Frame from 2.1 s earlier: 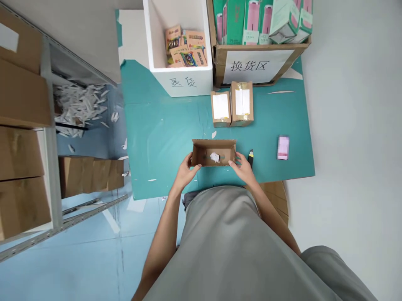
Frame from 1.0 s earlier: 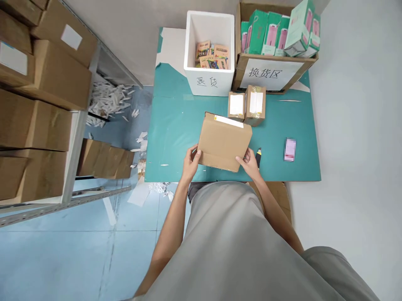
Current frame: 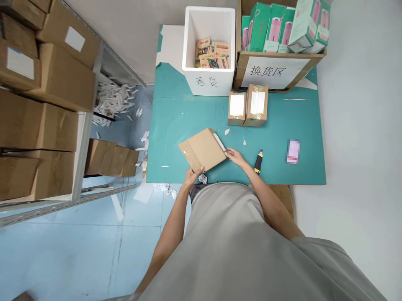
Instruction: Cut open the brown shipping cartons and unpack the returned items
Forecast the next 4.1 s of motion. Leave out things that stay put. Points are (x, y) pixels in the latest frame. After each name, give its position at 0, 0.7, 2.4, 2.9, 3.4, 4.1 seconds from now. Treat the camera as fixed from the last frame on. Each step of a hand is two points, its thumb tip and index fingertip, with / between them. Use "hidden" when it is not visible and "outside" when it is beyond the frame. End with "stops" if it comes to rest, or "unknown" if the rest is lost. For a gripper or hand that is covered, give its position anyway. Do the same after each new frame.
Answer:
brown carton with narrow white label: (203, 150) (212, 148) (214, 155) (236, 154) (196, 150) (228, 176)
right hand: (223, 153)/(224, 149) (224, 156)/(226, 148) (226, 152)/(228, 151) (243, 160)/(248, 160) (196, 161)/(205, 156) (237, 227)/(240, 224)

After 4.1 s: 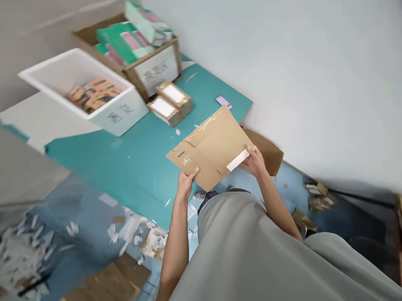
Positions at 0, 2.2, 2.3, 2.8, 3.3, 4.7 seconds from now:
brown carton with narrow white label: (212, 148) (293, 244) (293, 244) (293, 244) (293, 244) (278, 226)
left hand: (200, 167)/(197, 164) (282, 230)/(278, 227) (280, 232)/(276, 229) (261, 240)/(258, 237) unknown
right hand: (245, 148)/(246, 150) (273, 236)/(271, 237) (274, 238)/(271, 239) (274, 283)/(271, 280) (292, 274)/(293, 270) (274, 241)/(282, 240)

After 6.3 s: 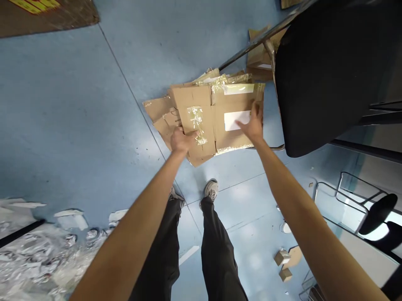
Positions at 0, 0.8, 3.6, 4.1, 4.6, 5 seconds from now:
flattened carton with white label and yellow tape: (218, 120) (211, 126) hidden hidden hidden hidden
left hand: (197, 129)/(185, 124) (206, 147)/(209, 124) outside outside unknown
right hand: (234, 120)/(252, 104) (216, 131)/(227, 107) unknown

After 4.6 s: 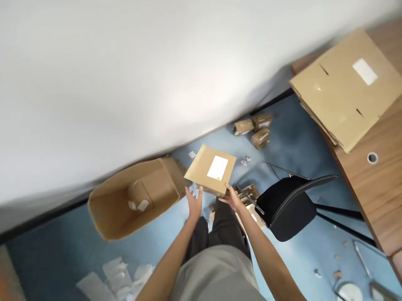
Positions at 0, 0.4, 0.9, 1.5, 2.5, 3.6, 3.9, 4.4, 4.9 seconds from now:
brown taped carton with square white label: (211, 171) (106, 280) outside outside outside outside outside outside outside
left hand: (202, 186)/(191, 183) outside outside outside outside unknown
right hand: (225, 183)/(220, 182) (139, 280)/(140, 278) outside outside outside outside outside outside outside

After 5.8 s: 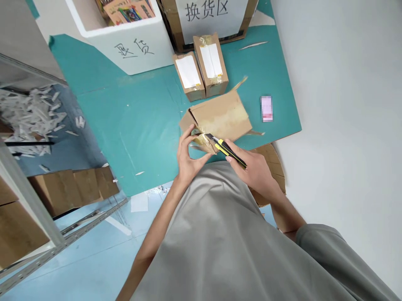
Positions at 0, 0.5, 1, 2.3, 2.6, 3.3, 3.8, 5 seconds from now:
brown taped carton with square white label: (217, 122) (228, 125) (231, 123) (226, 132) (227, 133) (229, 133) (224, 136) (222, 134)
black and yellow utility knife: (226, 150) (226, 147) (230, 145) (241, 125) (238, 127) (238, 127) (237, 126) (238, 122)
left hand: (215, 152)/(199, 134) (207, 137)/(195, 121) (220, 134)/(212, 115) (209, 147)/(210, 136) (212, 153)/(211, 145) (212, 141)/(210, 119) (207, 145)/(205, 123) (210, 142)/(206, 125)
right hand: (228, 157)/(220, 139) (228, 153)/(224, 139) (232, 152)/(229, 140) (233, 131)/(236, 116) (236, 132)/(237, 116) (235, 131)/(239, 117) (235, 130)/(238, 116) (226, 130)/(235, 112)

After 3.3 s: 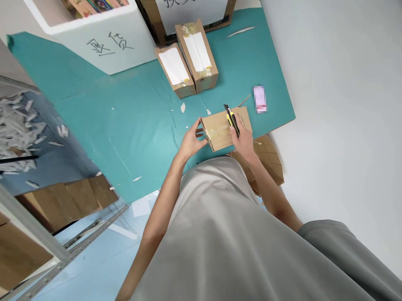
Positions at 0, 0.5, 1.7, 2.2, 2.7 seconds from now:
brown taped carton with square white label: (225, 129) (219, 132) (217, 130) (217, 131) (193, 129)
black and yellow utility knife: (232, 121) (232, 121) (231, 117) (270, 103) (235, 120)
left hand: (208, 138)/(203, 115) (203, 143)/(198, 120) (206, 139)/(199, 122) (192, 138)/(195, 132) (159, 135)/(162, 138)
right hand: (231, 126)/(233, 110) (231, 125)/(231, 110) (221, 126)/(229, 106) (262, 112)/(268, 100) (229, 119)/(228, 119)

